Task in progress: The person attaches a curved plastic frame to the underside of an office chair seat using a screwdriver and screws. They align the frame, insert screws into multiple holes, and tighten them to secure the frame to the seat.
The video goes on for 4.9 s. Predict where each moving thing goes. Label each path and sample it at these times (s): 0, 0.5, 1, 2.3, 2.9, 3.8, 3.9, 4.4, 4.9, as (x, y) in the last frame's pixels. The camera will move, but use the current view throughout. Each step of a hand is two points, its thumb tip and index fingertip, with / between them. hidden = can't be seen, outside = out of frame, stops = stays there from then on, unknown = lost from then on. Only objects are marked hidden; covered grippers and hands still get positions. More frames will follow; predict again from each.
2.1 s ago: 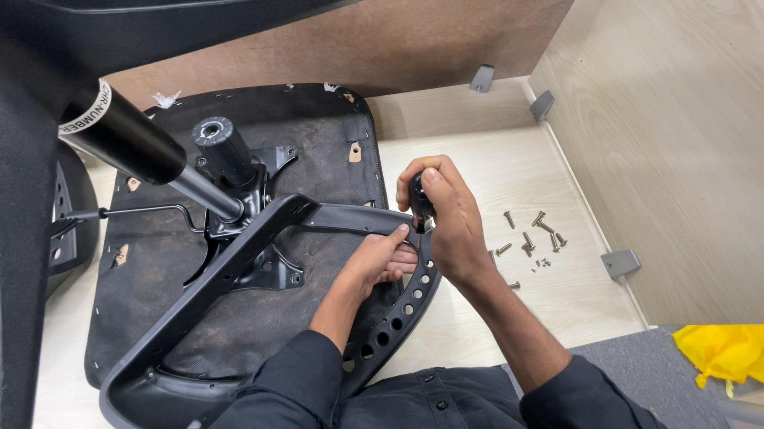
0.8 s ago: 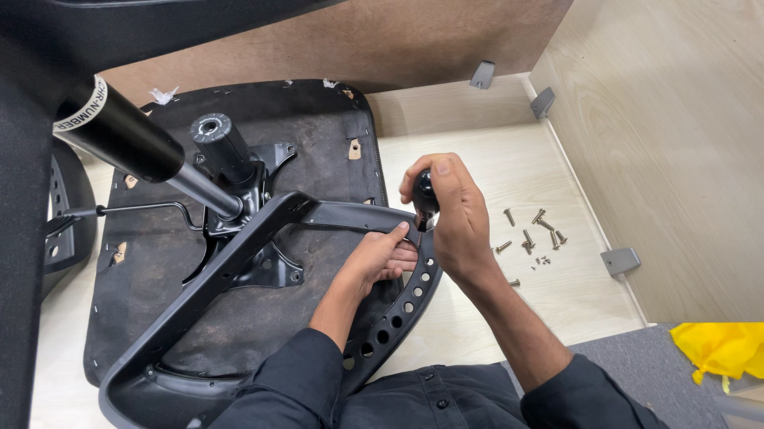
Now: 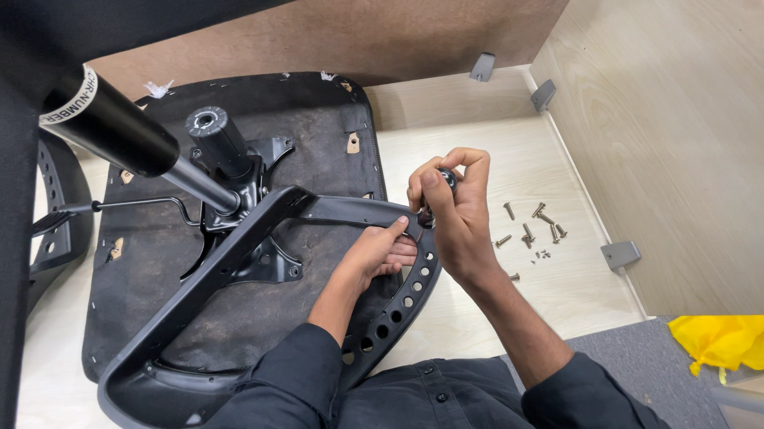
right hand: (437, 171)/(435, 166) (439, 165)/(432, 162) (427, 171)/(420, 168) (439, 165)/(411, 164) (432, 162)/(427, 156) (440, 161)/(418, 173) (434, 163)/(429, 166) (431, 159)/(427, 159) (444, 158)/(442, 158)

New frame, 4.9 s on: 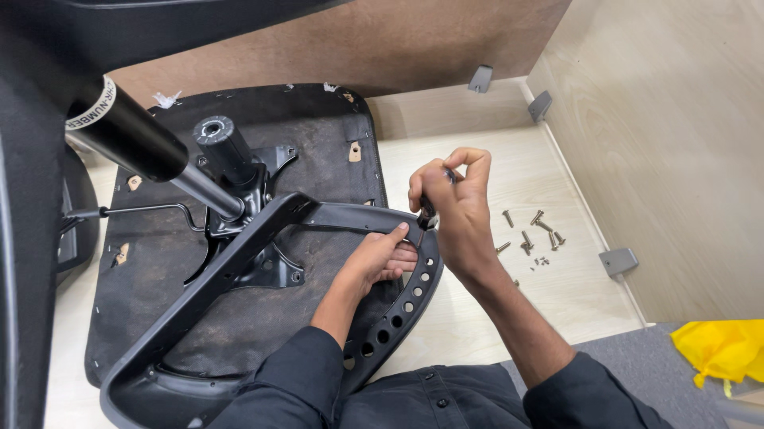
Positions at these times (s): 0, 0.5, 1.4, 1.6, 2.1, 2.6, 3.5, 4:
black-handled screwdriver: (431, 203) (448, 206) (456, 207) (456, 208) (501, 244) (486, 255) (518, 247) (584, 291)
left hand: (405, 223)/(417, 249) (403, 222)/(416, 247) (419, 240)/(424, 248) (419, 239)/(423, 248) (418, 241)/(423, 248) (413, 243)/(419, 251) (413, 240)/(419, 245) (415, 235)/(419, 247)
right hand: (444, 164)/(441, 164) (487, 169)/(451, 167) (469, 176)/(469, 169) (469, 174)/(470, 169) (430, 247)/(430, 239) (419, 252)/(433, 242) (438, 248)/(460, 236) (532, 270)/(550, 267)

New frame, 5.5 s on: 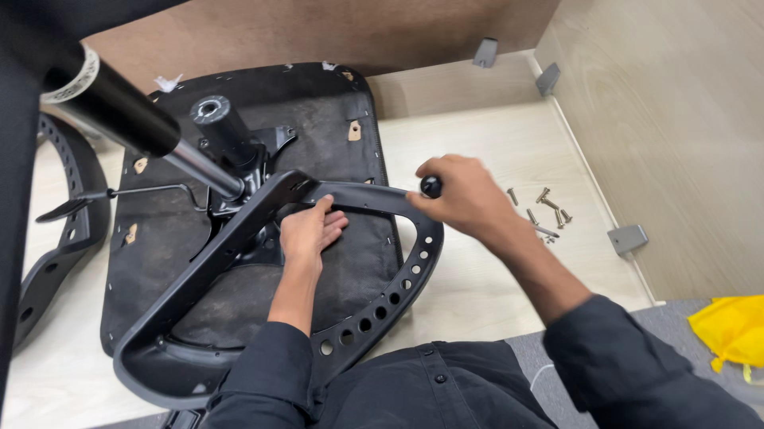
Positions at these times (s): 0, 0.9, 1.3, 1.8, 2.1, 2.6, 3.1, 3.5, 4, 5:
curved black plastic armrest frame: (234, 234) (286, 229) stops
black-handled screwdriver: (472, 206) (448, 153) (398, 190) (399, 189) (397, 190) (395, 189) (394, 195) (395, 196) (391, 188) (375, 184)
left hand: (328, 199)/(331, 209) (372, 210)/(368, 212) (364, 212)/(364, 212) stops
right hand: (410, 195)/(419, 174) (407, 143)/(419, 150) (411, 162)/(401, 170) (414, 160)/(403, 168) (413, 162)/(402, 170) (405, 162)/(401, 165) (403, 171)/(416, 176) (397, 171)/(410, 178) (383, 173)/(395, 175) (372, 177)/(377, 171)

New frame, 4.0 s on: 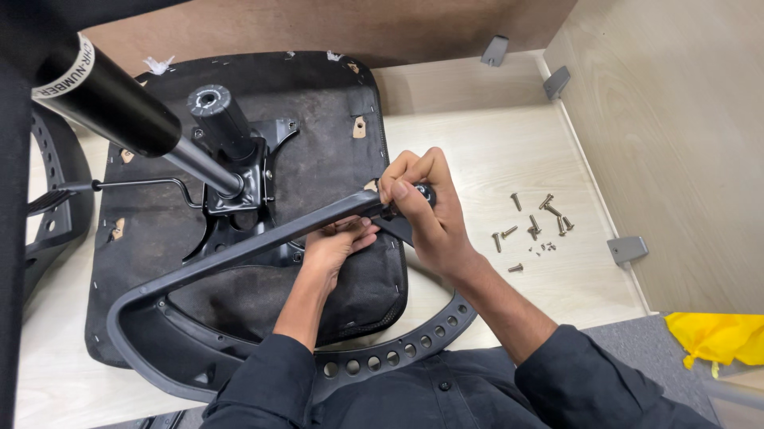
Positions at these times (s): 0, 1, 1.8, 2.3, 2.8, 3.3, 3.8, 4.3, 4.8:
black-handled screwdriver: (403, 201) (388, 198) (361, 206) (375, 194) (383, 188) (371, 191) (378, 194) (370, 192) (377, 185)
right hand: (397, 184)/(409, 187) (386, 190)/(390, 182) (357, 200)/(354, 202) (363, 187)/(368, 181) (387, 170)/(389, 165) (378, 178)/(368, 168) (393, 172)/(378, 172) (380, 170)/(363, 173) (385, 166)/(374, 161)

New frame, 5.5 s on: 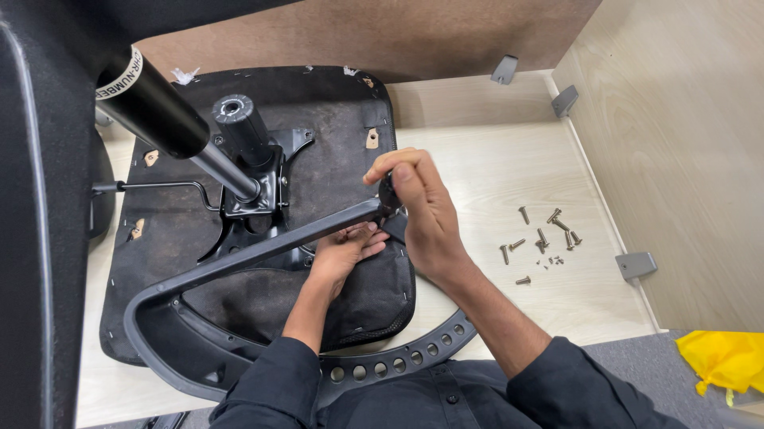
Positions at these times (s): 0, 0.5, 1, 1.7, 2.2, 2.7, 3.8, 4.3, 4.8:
right hand: (405, 171)/(380, 179) (386, 180)/(369, 184) (393, 173)/(368, 181) (398, 161)/(386, 167) (399, 166)/(388, 163) (391, 166)/(385, 162) (406, 177)/(383, 160) (366, 196)/(367, 174) (355, 204)/(384, 187)

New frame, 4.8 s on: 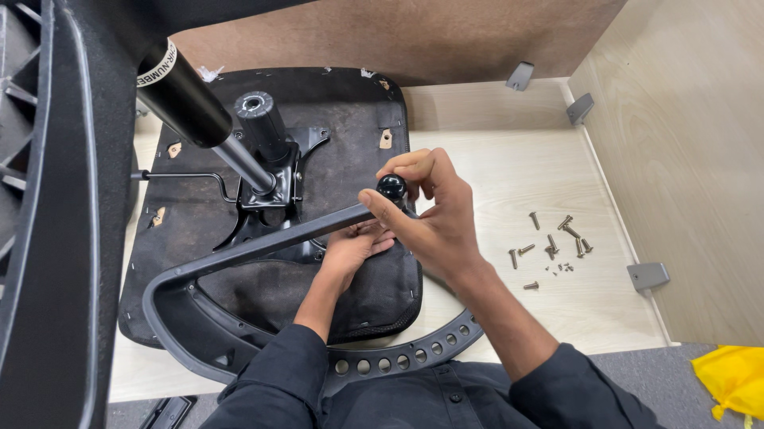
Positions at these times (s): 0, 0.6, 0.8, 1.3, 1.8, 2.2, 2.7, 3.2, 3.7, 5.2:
black-handled screwdriver: (392, 191) (420, 179) (420, 181) (427, 187) (433, 190) (433, 190) (446, 194) (466, 244) (475, 273) hidden
right hand: (367, 195)/(395, 179) (417, 182)/(413, 138) (428, 190)/(423, 152) (425, 194)/(429, 163) (433, 185)/(437, 162) (436, 186)/(442, 152) (457, 169)/(474, 153) (395, 221)/(395, 215) (389, 226)/(399, 225) (386, 222)/(403, 223)

